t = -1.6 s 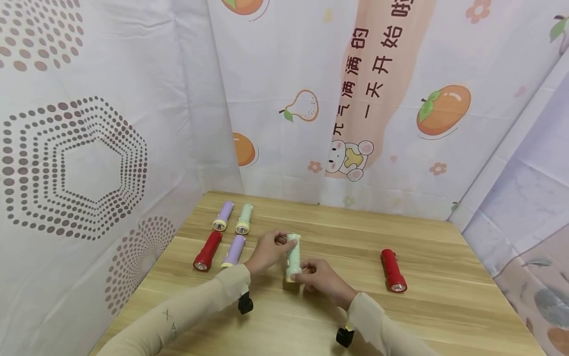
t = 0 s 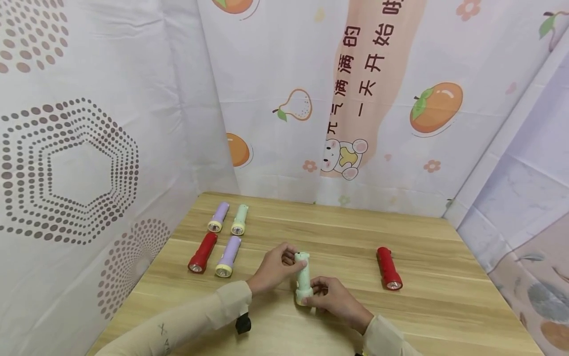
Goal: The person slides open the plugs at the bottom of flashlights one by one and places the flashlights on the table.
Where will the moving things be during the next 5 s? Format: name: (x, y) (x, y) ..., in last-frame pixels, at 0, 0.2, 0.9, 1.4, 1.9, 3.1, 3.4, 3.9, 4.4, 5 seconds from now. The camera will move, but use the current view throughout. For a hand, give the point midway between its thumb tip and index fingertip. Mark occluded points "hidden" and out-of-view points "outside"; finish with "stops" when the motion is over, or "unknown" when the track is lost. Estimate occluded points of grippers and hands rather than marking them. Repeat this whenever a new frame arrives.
pale green flashlight: (303, 279) (303, 280) (306, 293) stops
left hand: (300, 261) (300, 264) (307, 288) (306, 294) (306, 284) stops

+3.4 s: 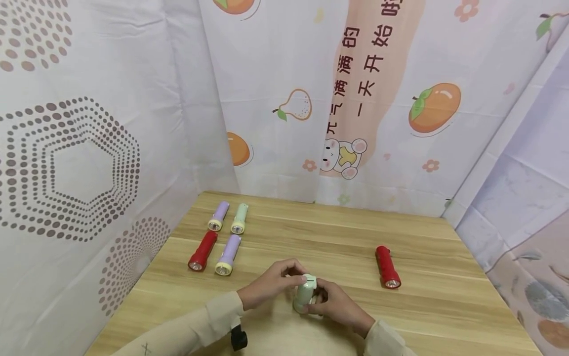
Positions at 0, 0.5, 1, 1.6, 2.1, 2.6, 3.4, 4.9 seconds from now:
pale green flashlight: (305, 294) (304, 294) (304, 294) (304, 294) (303, 293) (302, 293) (304, 291) (309, 269)
left hand: (306, 281) (306, 281) (307, 282) (306, 280) (306, 281) (306, 281) (306, 284) (308, 248)
right hand: (301, 300) (302, 302) (302, 302) (300, 301) (300, 301) (299, 300) (298, 305) (313, 289)

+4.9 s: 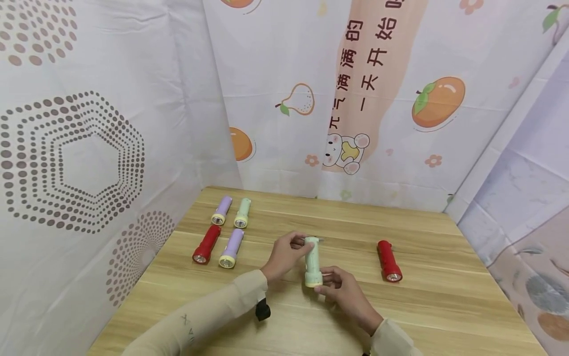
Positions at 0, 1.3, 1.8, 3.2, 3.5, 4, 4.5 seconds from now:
pale green flashlight: (312, 262) (333, 250) (341, 250) (350, 251) stops
left hand: (311, 242) (332, 234) (340, 236) (348, 238) (349, 239) stops
right hand: (315, 282) (336, 269) (344, 268) (354, 268) stops

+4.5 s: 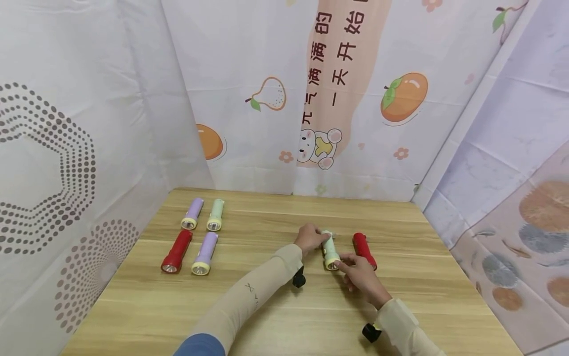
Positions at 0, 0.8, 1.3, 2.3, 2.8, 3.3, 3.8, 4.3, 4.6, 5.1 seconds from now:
left hand: (326, 239) (311, 246) (294, 270) (267, 277) (237, 253) (214, 238) (201, 231) (200, 231) (202, 235) (206, 239)
right hand: (335, 263) (339, 256) (321, 269) (295, 287) (281, 282) (260, 281) (238, 283) (223, 281) (213, 277) (200, 275)

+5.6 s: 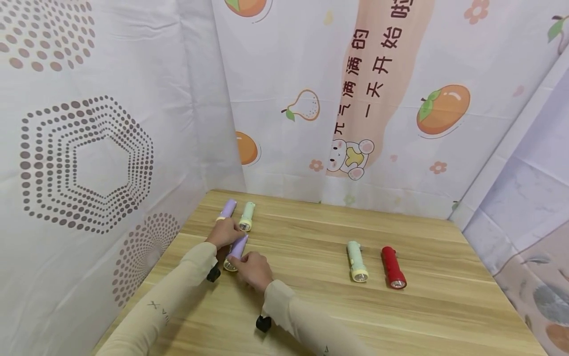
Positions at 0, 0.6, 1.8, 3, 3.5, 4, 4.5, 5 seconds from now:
purple flashlight: (236, 251) (237, 250) (241, 253) (283, 269) (300, 277) (307, 279) stops
left hand: (238, 238) (238, 237) (240, 234) (280, 246) (295, 253) (300, 255) stops
right hand: (229, 268) (228, 268) (238, 268) (282, 284) (297, 293) (302, 293) stops

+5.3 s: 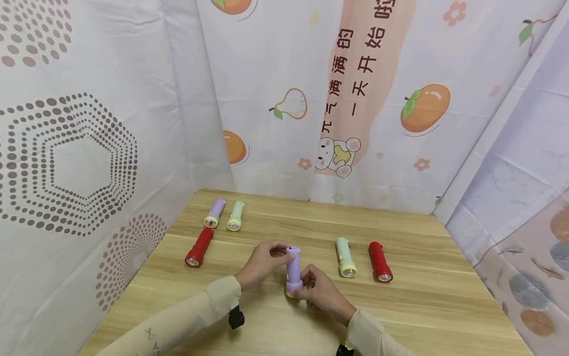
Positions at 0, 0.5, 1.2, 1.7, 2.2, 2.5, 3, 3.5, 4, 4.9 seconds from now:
purple flashlight: (293, 271) (295, 278) (296, 283) stops
left hand: (291, 254) (295, 268) (298, 277) (297, 269) stops

